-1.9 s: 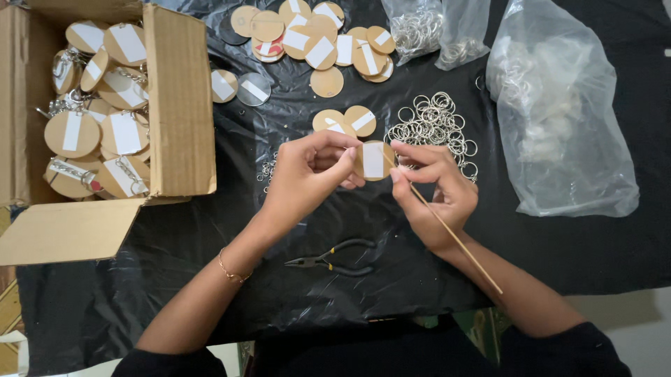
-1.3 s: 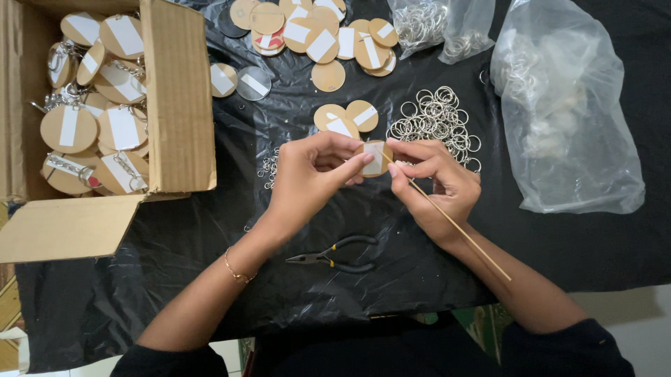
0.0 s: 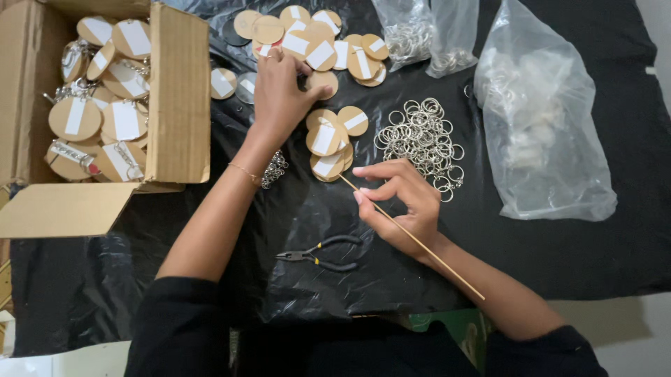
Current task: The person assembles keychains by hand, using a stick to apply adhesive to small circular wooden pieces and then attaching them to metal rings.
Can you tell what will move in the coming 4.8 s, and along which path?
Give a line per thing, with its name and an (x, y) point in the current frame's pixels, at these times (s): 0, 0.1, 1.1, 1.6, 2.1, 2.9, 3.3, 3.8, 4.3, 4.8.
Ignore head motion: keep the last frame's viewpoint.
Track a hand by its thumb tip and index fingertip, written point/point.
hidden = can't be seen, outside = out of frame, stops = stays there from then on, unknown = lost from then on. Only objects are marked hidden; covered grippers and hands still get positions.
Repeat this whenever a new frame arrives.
thin wooden stick: (412, 237) (413, 236) (411, 231) (404, 230) (402, 232) (394, 236) (394, 237) (385, 240) (395, 227) (397, 227)
round wooden disc with one plain face: (322, 85) (321, 87) (333, 159) (332, 179) (333, 181) (332, 184) (331, 184) (328, 184) stops
left hand: (331, 92)/(308, 78) (330, 96)/(312, 88) (333, 154)/(353, 161) (338, 152)/(351, 190) (327, 151)/(344, 194) (321, 154)/(345, 194) (319, 154)/(345, 195) (315, 163)/(343, 200) (315, 158)/(342, 192) (322, 156)/(338, 194)
right hand: (357, 191)/(368, 201) (359, 190)/(370, 201) (358, 192)/(370, 198) (348, 186)/(361, 195) (349, 189)/(361, 199) (341, 193)/(357, 204) (344, 195)/(359, 206) (339, 196)/(353, 207) (338, 188)/(353, 197) (341, 188)/(353, 197)

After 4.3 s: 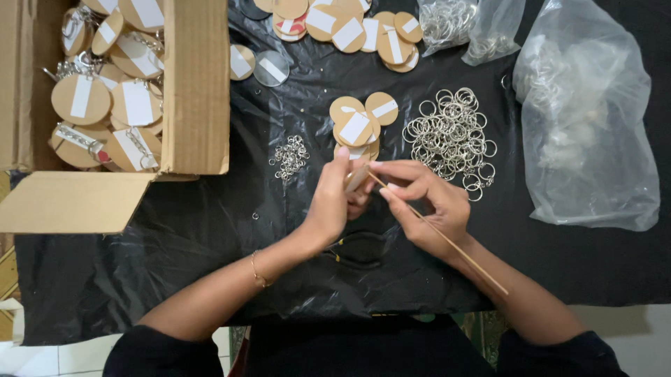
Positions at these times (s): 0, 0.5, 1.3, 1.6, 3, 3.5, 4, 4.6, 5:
thin wooden stick: (438, 232) (442, 234) (443, 241) (439, 249) (425, 247) (432, 250) (438, 243) stops
round wooden disc with one plain face: (358, 177) (356, 180) (365, 179) (369, 188) (375, 193) (372, 179) (357, 127) (348, 128) (348, 128)
left hand: (344, 150)/(372, 187) (351, 148)/(367, 189) (354, 148)/(376, 194) (365, 165)/(376, 186) (359, 164)/(388, 185) (354, 155)/(382, 187) (355, 96)/(350, 123) (310, 84)/(350, 73) (157, 109)/(185, 148)
right hand: (376, 187)/(392, 197) (379, 188)/(393, 198) (387, 194)/(402, 203) (393, 205)/(406, 211) (382, 194)/(393, 207) (388, 195)/(398, 209) (385, 192)/(398, 202) (391, 196)/(408, 206) (392, 192)/(409, 204)

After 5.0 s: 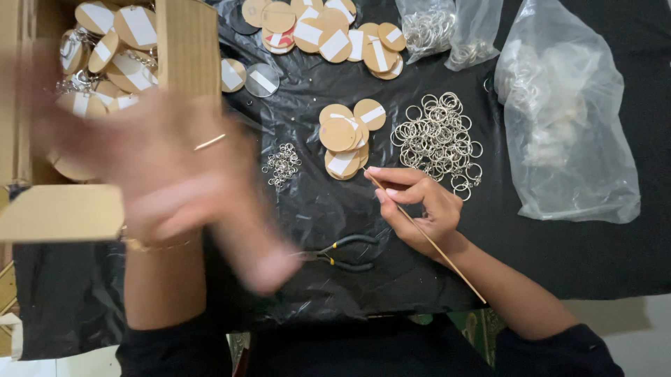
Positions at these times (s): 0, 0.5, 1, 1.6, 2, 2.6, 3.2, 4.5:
thin wooden stick: (426, 238) (424, 240) (425, 237) (434, 217) (430, 219) (425, 233) (430, 234) (414, 245)
round wooden disc with white label: (334, 45) (337, 43) (335, 50) (352, 165) (353, 169) (349, 162) (349, 164) (358, 170)
left hand: (147, 115)/(174, 151) (342, 50)/(326, 30) (335, 57)/(325, 56) (355, 163)/(358, 160) (356, 170)/(356, 169) (351, 163)/(351, 158) (349, 166)/(346, 165) (358, 177)/(350, 180)
right hand: (378, 192)/(395, 202) (376, 197)/(393, 205) (370, 197)/(386, 203) (376, 177)/(389, 179) (372, 177)/(385, 184) (361, 188)/(376, 198) (363, 191)/(381, 201) (360, 187)/(371, 200)

